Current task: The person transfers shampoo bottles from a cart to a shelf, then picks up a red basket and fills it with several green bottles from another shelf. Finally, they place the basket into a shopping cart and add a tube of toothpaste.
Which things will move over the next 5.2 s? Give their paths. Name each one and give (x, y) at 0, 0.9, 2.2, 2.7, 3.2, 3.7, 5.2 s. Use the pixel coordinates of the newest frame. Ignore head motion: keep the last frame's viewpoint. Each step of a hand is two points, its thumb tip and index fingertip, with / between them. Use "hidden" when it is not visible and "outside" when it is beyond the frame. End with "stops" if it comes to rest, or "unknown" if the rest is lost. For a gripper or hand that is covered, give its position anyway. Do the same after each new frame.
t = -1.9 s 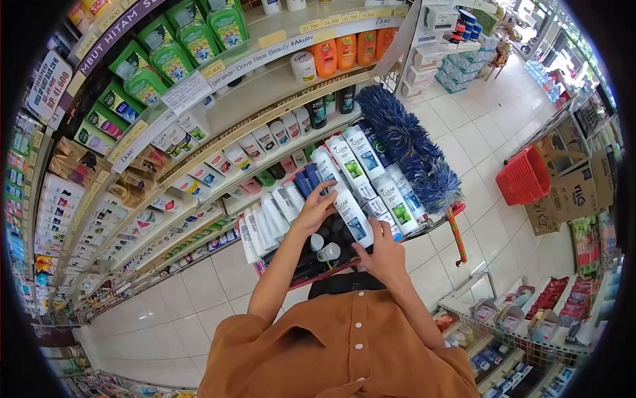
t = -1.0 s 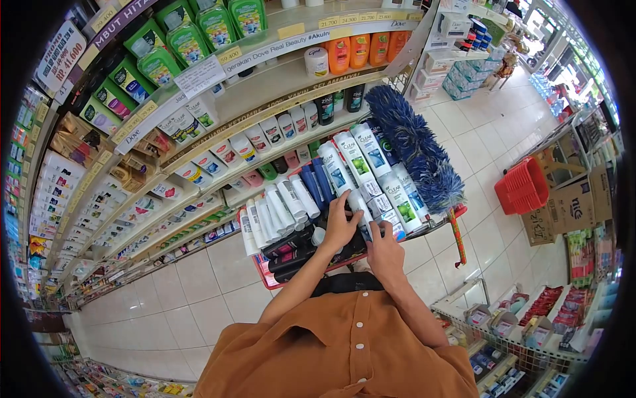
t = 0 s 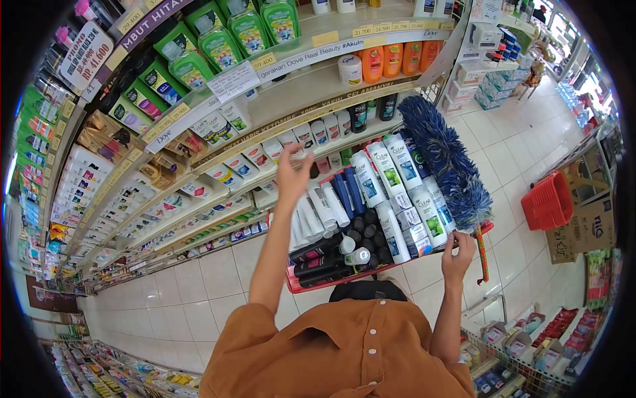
white Clear shampoo bottle with blue label: hidden hidden (322, 125) (372, 217) (375, 228) stops
left hand: (312, 156)/(301, 147) (263, 75)/(256, 68) (319, 132)/(306, 113) (355, 207)/(360, 185) (366, 212)/(373, 195) (297, 194)/(282, 187) (310, 190)/(304, 184)
right hand: (454, 235)/(455, 234) (463, 224)/(461, 224) stops

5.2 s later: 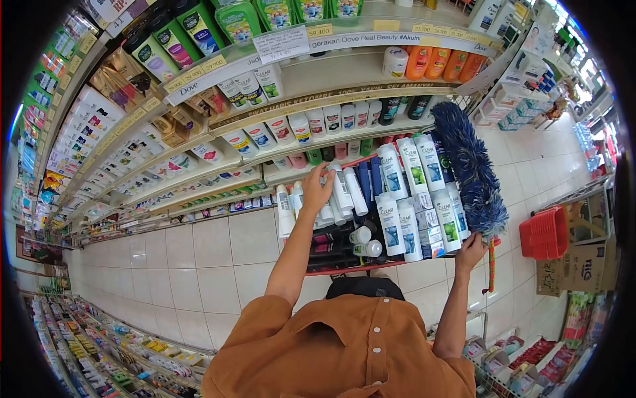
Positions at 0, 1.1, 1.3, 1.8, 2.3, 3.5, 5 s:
white Clear shampoo bottle with green label: (268, 82) (268, 82) (268, 82) (268, 82) hidden hidden (407, 187)
left hand: (334, 173)/(328, 166) (317, 102)/(314, 102) (323, 82)/(317, 75) (340, 100)/(329, 82) (291, 85)/(267, 64) (289, 72)/(273, 60) (397, 162)/(397, 151)
right hand: (473, 233)/(473, 234) (473, 234)/(473, 234) (474, 234)/(473, 234) (474, 235)/(473, 235) (473, 233)/(476, 230) (473, 235)/(473, 236) (412, 231)/(424, 214)

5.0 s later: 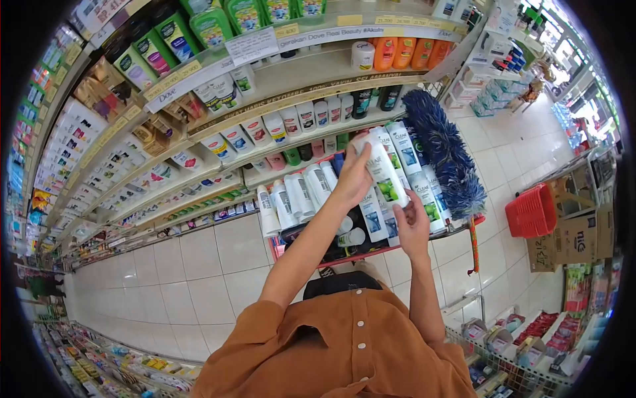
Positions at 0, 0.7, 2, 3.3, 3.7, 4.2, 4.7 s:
white Clear shampoo bottle with green label: (382, 170) (392, 198) (385, 206) stops
left hand: (368, 145)/(367, 136) (367, 214)/(362, 198) (352, 220)/(350, 204) (277, 239)/(272, 233) (285, 247)/(277, 239) (279, 221)/(272, 214) (280, 206)/(271, 198)
right hand: (391, 212)/(402, 194) (393, 223)/(405, 216) (385, 227)/(399, 215) (383, 227)/(398, 213) (415, 220)/(422, 213) (449, 238)/(449, 236) (455, 230)/(452, 227)

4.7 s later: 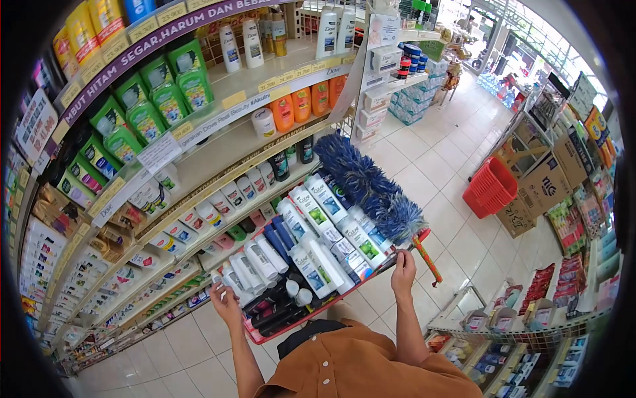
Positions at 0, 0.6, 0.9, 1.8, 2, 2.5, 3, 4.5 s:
white Clear shampoo bottle with green label: (168, 179) (168, 179) (173, 178) (189, 167) (193, 164) (243, 182) (339, 235) (330, 253)
left hand: (228, 288)/(219, 283) (221, 226)/(212, 222) (189, 172)/(174, 160) (183, 162)/(174, 151) (196, 169)/(193, 152) (243, 204)/(249, 189) (326, 231)/(321, 208) (323, 291)/(297, 259)
right hand: (400, 255)/(397, 254) (393, 250)/(393, 247) (393, 250)/(394, 248) (394, 250)/(393, 246) (393, 249)/(393, 245) (394, 253)/(395, 250) (351, 265)/(359, 242) (336, 276)/(346, 260)

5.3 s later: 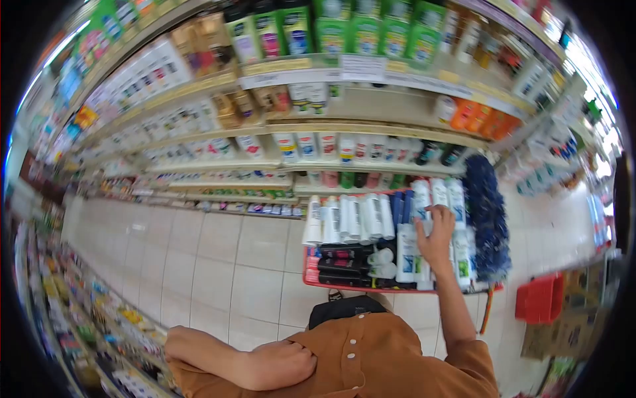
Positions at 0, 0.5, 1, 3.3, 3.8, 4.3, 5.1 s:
white Clear shampoo bottle with green label: hidden hidden hidden (464, 200) (471, 245) stops
left hand: (296, 369)/(296, 364) (293, 368)/(292, 368) (278, 370)/(277, 365) unknown
right hand: (420, 220)/(429, 210) (362, 109)/(366, 100) (335, 87)/(345, 74) (472, 195)/(472, 190) (468, 236)/(471, 225) (474, 240)/(483, 228) unknown

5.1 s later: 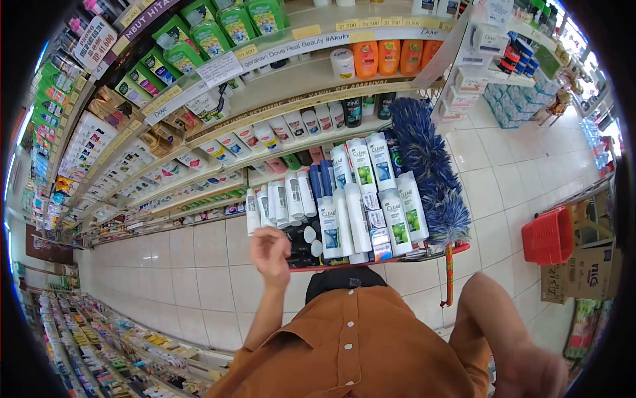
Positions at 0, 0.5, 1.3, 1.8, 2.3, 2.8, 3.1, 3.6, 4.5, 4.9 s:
white Clear shampoo bottle with green label: hidden hidden hidden hidden hidden hidden hidden (237, 82) (223, 99) (222, 95)
left hand: (279, 242)/(275, 238) (300, 298)/(301, 299) (306, 317)/(308, 315) (262, 284)/(267, 282) (253, 101)/(251, 90) (255, 61)/(249, 52) (244, 67)/(240, 60) (241, 69)/(237, 58) (226, 95)/(210, 91) (229, 91)/(210, 96)

